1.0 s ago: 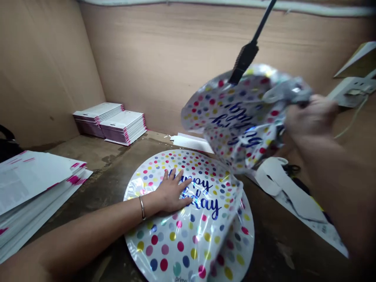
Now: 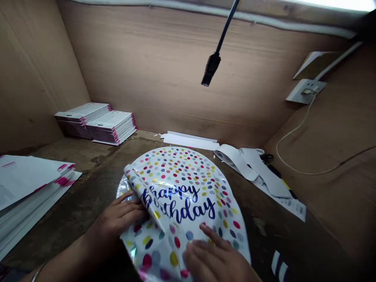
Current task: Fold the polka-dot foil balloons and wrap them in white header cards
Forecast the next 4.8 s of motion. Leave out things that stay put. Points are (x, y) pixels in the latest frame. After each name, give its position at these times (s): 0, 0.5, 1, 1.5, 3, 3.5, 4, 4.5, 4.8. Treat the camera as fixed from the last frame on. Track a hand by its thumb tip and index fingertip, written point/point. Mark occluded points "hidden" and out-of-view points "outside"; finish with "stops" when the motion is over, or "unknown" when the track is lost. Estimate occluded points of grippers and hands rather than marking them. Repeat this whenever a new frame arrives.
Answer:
polka-dot happy birthday foil balloon: (182, 204) (180, 191) (181, 185) (179, 172) (178, 175) (173, 178) (172, 178) (178, 177) (178, 178)
left hand: (138, 223)/(148, 217) (129, 220)/(140, 215) (132, 194)/(141, 193) (143, 175)/(137, 176) (130, 172)/(127, 175) (183, 223)/(187, 198) (181, 223)/(185, 199) (128, 192)/(126, 175) (179, 204)/(182, 197)

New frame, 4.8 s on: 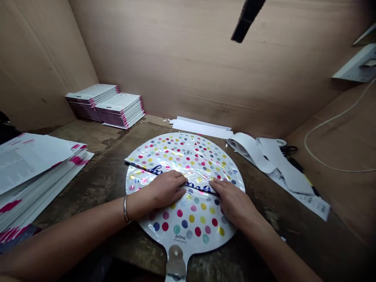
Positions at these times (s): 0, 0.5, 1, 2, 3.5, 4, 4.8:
polka-dot happy birthday foil balloon: (187, 164) (197, 191) (182, 206) (180, 202) (184, 171) (190, 175) (181, 173)
left hand: (187, 191)/(190, 183) (177, 190)/(187, 189) (156, 205)/(166, 201) (149, 191)/(158, 192) (153, 176)/(158, 171) (185, 182)/(186, 164) (168, 158)/(171, 148)
right hand: (222, 195)/(210, 184) (210, 252)/(195, 207) (219, 220)/(206, 198) (219, 209)/(216, 206) (210, 177)/(213, 183) (217, 175)/(219, 177) (191, 188)/(189, 174)

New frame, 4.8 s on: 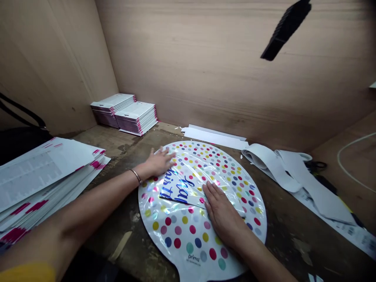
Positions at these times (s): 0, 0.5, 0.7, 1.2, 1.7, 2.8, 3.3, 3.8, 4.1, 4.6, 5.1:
polka-dot happy birthday foil balloon: (194, 185) (196, 184) (197, 184) (223, 152) (196, 226) (192, 221) (198, 206) (197, 205) (203, 209) (209, 212) (213, 214)
left hand: (181, 168)/(183, 158) (172, 176)/(167, 157) (187, 166)/(180, 163) (198, 163)/(200, 157) (165, 215)/(176, 216) (162, 214)/(166, 217) (164, 203)/(161, 208) (168, 194)/(166, 190) (189, 206)/(197, 192) (193, 211)/(197, 190) (193, 216)/(200, 191)
right hand: (205, 203)/(202, 187) (206, 202)/(203, 186) (206, 204)/(203, 188) (245, 168)/(242, 161) (237, 246)/(222, 233) (237, 251)/(219, 230) (221, 224)/(219, 233) (220, 214)/(222, 221) (222, 215)/(223, 219) (241, 226)/(242, 210) (209, 200)/(211, 194)

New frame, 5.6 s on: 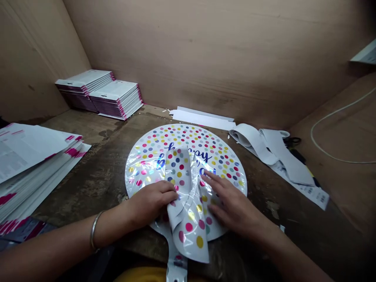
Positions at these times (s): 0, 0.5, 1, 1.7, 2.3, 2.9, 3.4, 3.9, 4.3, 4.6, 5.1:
polka-dot happy birthday foil balloon: (187, 202) (187, 196) (188, 178) (188, 176) (204, 205) (203, 200) (196, 197) (219, 198) (233, 198) (247, 199) (195, 194)
white header card sleeve: (29, 146) (29, 146) (29, 146) (29, 146) (29, 146) (29, 146) (29, 146) outside (134, 194) (189, 202) (179, 203)
left hand: (173, 200)/(181, 198) (171, 200)/(176, 201) (172, 183)/(172, 182) (183, 198)/(187, 179) (186, 195)/(185, 200) (168, 199)/(170, 184) (166, 194)/(165, 197) outside (140, 199)/(149, 191) (177, 227)/(190, 175) (176, 232)/(185, 168)
right hand: (208, 204)/(198, 180) (206, 207)/(191, 199) (202, 183)/(203, 184) (202, 187)/(191, 175) (227, 210)/(198, 194) (207, 194)/(208, 182) unknown

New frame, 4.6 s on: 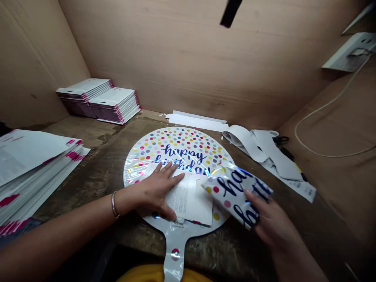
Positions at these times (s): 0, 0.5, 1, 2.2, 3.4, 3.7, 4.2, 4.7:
polka-dot happy birthday foil balloon: (237, 193) (189, 191) (221, 204) hidden hidden hidden hidden hidden
white header card sleeve: (182, 196) (172, 197) (177, 191) (185, 191) (178, 185) stops
left hand: (172, 222)/(184, 174) (172, 227)/(180, 167) (172, 219)/(185, 171) (178, 219)/(192, 192) (172, 208)/(178, 190) stops
right hand: (240, 189)/(240, 181) (196, 185)/(194, 180) (225, 196)/(222, 192) (201, 208)/(195, 198) (184, 204)/(180, 208) (183, 205)/(177, 209) (179, 199)/(177, 203) (183, 200)/(182, 203)

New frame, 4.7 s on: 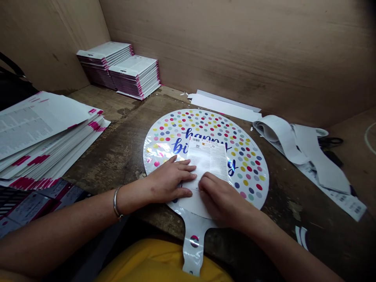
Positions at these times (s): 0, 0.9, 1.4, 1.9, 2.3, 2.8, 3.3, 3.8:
white header card sleeve: (207, 176) (208, 179) (203, 176) (207, 172) (209, 166) (211, 164) (222, 163) (224, 165)
white adhesive backing strip: hidden (227, 195) (272, 281) hidden hidden hidden hidden hidden
left hand: (191, 194)/(199, 179) (190, 195)/(199, 178) (186, 192)/(195, 175) (191, 210)/(202, 181) (198, 194)/(201, 194) (197, 182)/(200, 168) (217, 186)/(207, 159) (227, 190)/(218, 178)
right hand: (206, 190)/(203, 193) (227, 188)/(224, 192) (269, 260)/(258, 249) (213, 211)/(213, 190) (220, 205)/(211, 193) (215, 185)/(230, 181) (246, 185)/(249, 192) (238, 204)/(234, 182)

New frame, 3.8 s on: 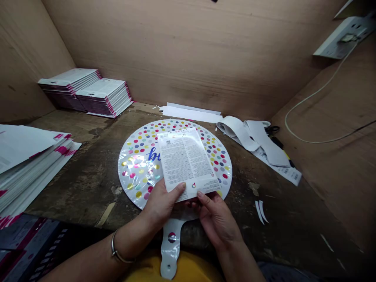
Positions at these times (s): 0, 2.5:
left hand: (188, 182)/(186, 175) (158, 189)/(168, 169)
right hand: (198, 192)/(198, 176) (184, 181)/(178, 180)

